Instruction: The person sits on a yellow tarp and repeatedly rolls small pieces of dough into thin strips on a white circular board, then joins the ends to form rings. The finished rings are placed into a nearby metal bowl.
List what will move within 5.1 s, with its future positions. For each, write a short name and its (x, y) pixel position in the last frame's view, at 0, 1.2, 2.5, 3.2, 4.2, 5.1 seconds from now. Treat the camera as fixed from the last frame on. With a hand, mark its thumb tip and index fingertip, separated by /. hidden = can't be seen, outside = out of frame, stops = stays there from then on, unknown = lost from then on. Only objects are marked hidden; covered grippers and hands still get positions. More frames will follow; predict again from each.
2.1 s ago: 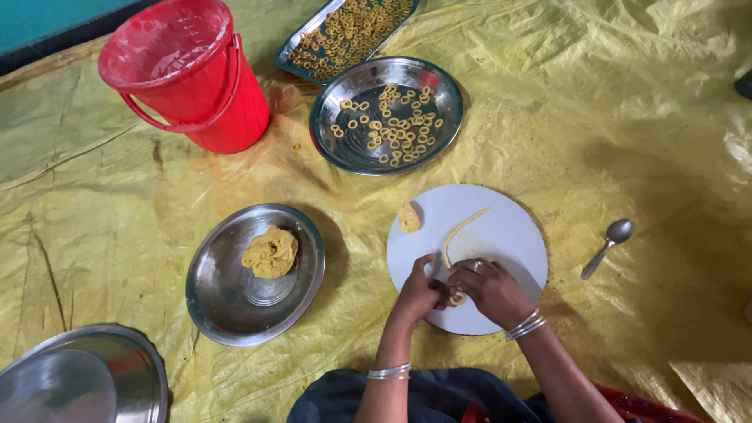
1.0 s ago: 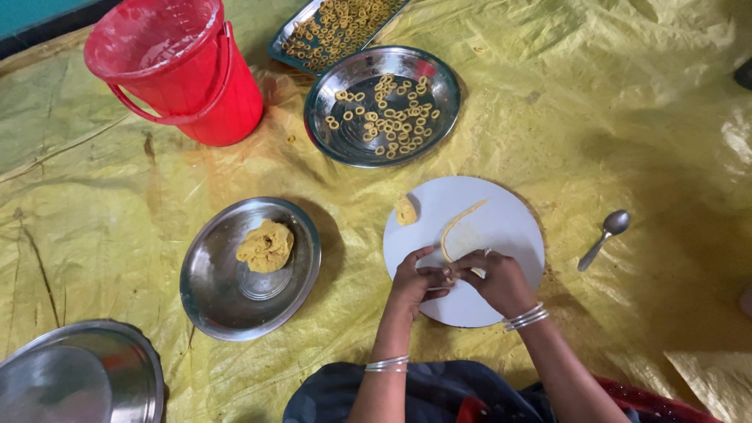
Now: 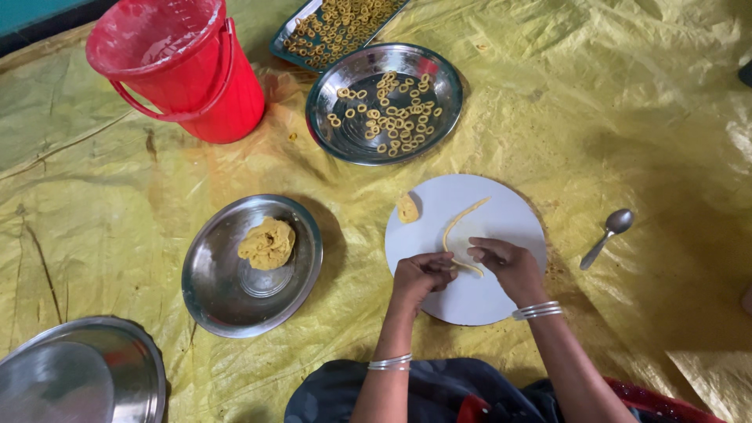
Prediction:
left hand: (454, 274)/(451, 257) (446, 269)/(447, 256) (434, 267)/(435, 263) (448, 266)/(440, 253) (443, 256)/(444, 249) (443, 270)/(445, 259)
right hand: (477, 256)/(473, 242) (466, 267)/(461, 258) (483, 269)/(480, 261) (456, 286)/(459, 279) (453, 267)/(463, 261) (453, 272)/(455, 258)

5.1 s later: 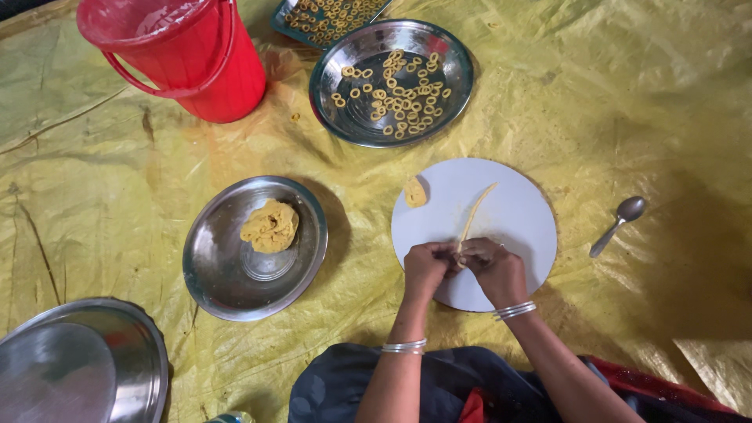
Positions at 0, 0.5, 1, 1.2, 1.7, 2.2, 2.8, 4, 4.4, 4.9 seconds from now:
thin yellow dough strip: (470, 216) (471, 218) (472, 218) (472, 217) (471, 218) (477, 230) (477, 230) (477, 230) (483, 227) (459, 256)
left hand: (452, 258)/(455, 246) (455, 259)/(454, 240) (455, 259)/(452, 241) (454, 259)/(451, 240) (456, 264)/(448, 236) (459, 267)/(455, 250) (453, 255)/(453, 244) (442, 241)/(447, 238) (444, 242)/(448, 238) (443, 240)/(436, 230)
right hand: (464, 259)/(466, 246) (466, 259)/(467, 247) (462, 257)/(466, 247) (463, 257)/(463, 249) (476, 259)/(459, 251) (494, 257)/(480, 240) (490, 246)/(487, 236) (482, 154)/(477, 145) (480, 261)/(490, 250) (472, 269)/(469, 260)

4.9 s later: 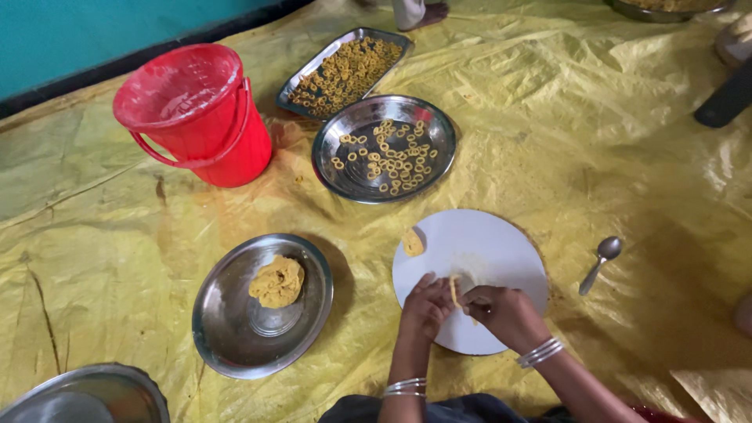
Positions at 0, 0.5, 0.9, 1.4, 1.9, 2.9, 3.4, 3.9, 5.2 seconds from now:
thin yellow dough strip: (455, 296) (460, 281) (456, 284) (445, 286) (439, 288) (442, 286) (441, 270) (451, 297) (448, 297)
left hand: (439, 284)/(432, 275) (424, 289)/(421, 274) (412, 293)/(414, 273) (423, 294)/(418, 275) (416, 293)/(414, 276) (405, 292)/(400, 276) (404, 308)/(368, 274) (403, 309)/(367, 276) (424, 307)/(386, 281)
right hand: (468, 308)/(465, 300) (494, 275)/(489, 271) (471, 252)/(480, 226) (437, 259)/(457, 222) (443, 278)/(459, 240) (453, 276)/(458, 235) (441, 255)/(459, 217) (428, 312)/(445, 265) (433, 261)/(463, 229)

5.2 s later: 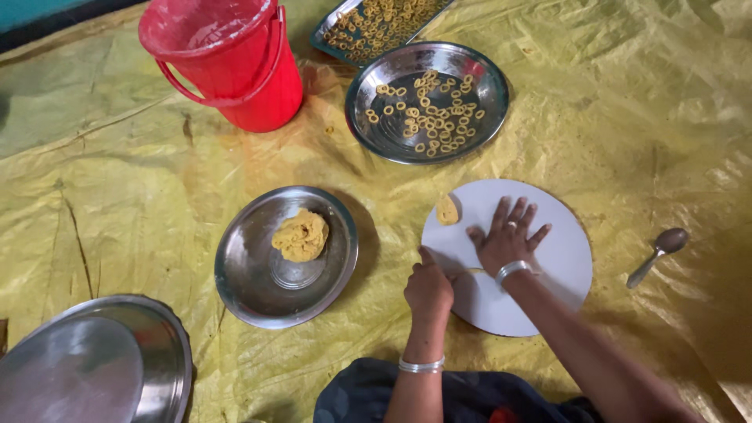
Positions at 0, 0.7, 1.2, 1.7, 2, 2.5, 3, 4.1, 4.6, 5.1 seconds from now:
left hand: (455, 278)/(416, 248) (450, 281)/(421, 248) (454, 279)/(450, 267) (446, 273)/(450, 264) (452, 269)/(453, 258) (499, 270)/(505, 271) (493, 256)/(488, 243) (493, 269)/(493, 261) (492, 275)/(487, 261) (493, 285)/(484, 262)
right hand: (469, 231)/(506, 199) (466, 243)/(504, 210) (485, 254)/(515, 217) (503, 223)/(540, 196) (541, 260)/(550, 238) (527, 283)/(525, 283) (521, 291)/(512, 281) (507, 280)/(508, 269) (502, 279)/(506, 268) (503, 283)/(501, 275)

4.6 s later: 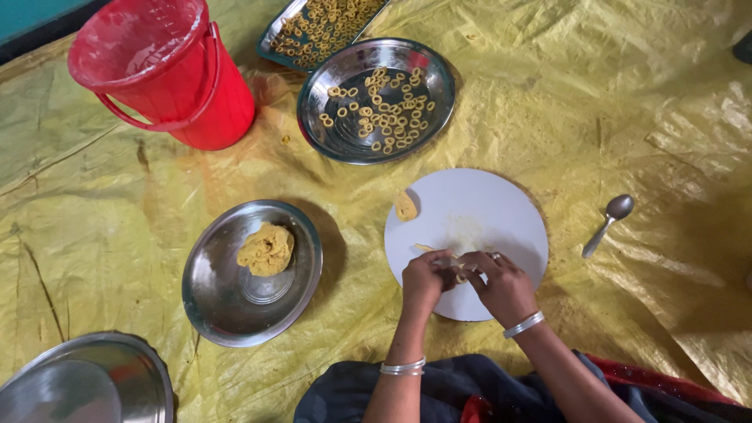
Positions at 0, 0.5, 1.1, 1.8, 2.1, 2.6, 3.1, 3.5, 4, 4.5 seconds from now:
thin yellow dough strip: (439, 255) (446, 255) (445, 255) (450, 260) (448, 256) (454, 258) (451, 263) (453, 261) (452, 253) (459, 258)
small dough ring: hidden (462, 284) (463, 286) (458, 290) (456, 292) (406, 175) hidden hidden hidden hidden
left hand: (456, 268)/(451, 253) (458, 276)/(449, 254) (457, 280)/(447, 250) (460, 285)/(452, 256) (452, 285)/(451, 262) (413, 189)/(408, 179) (455, 280)/(461, 277) (450, 259)/(448, 252) (456, 260)/(454, 248) (459, 259)/(461, 256)
right hand: (463, 271)/(465, 260) (466, 275)/(463, 267) (481, 277)/(459, 269) (478, 276)/(474, 266) (481, 277)/(477, 268) (477, 284)/(483, 269) (477, 278)/(477, 272) (475, 273)/(476, 263) (477, 263)/(478, 254) (471, 269)/(469, 258)

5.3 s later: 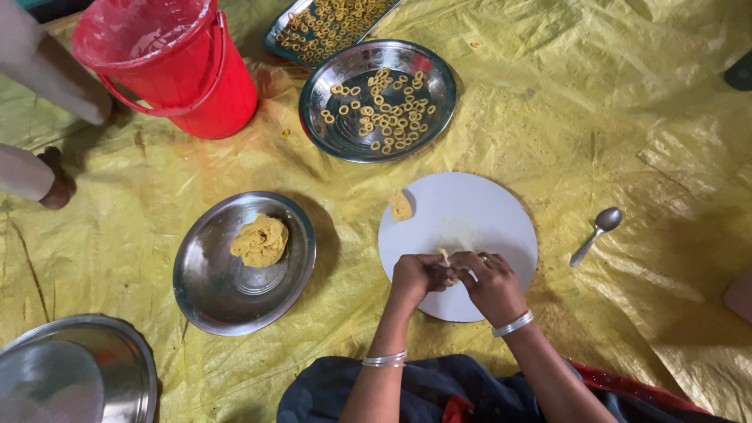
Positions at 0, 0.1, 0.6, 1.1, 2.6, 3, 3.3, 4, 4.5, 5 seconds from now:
thin yellow dough strip: (445, 258) (443, 253) (451, 277) (461, 286) (461, 287) (443, 262) (445, 258) (448, 249) (450, 243) (443, 288)
left hand: (445, 267)/(444, 257) (442, 270)/(434, 250) (445, 280)/(431, 244) (446, 269)/(443, 251) (398, 281)/(382, 261) (407, 300)/(364, 261) (400, 294)/(362, 260) (396, 286)/(365, 257) (408, 297)/(364, 253) (410, 301)/(363, 253)
right hand: (456, 270)/(455, 262) (457, 271)/(454, 263) (464, 271)/(456, 267) (482, 259)/(475, 242) (458, 272)/(469, 228) (415, 232)/(437, 190) (432, 305)/(442, 256) (438, 287)/(440, 236) (433, 205)/(462, 169) (430, 309)/(444, 256)

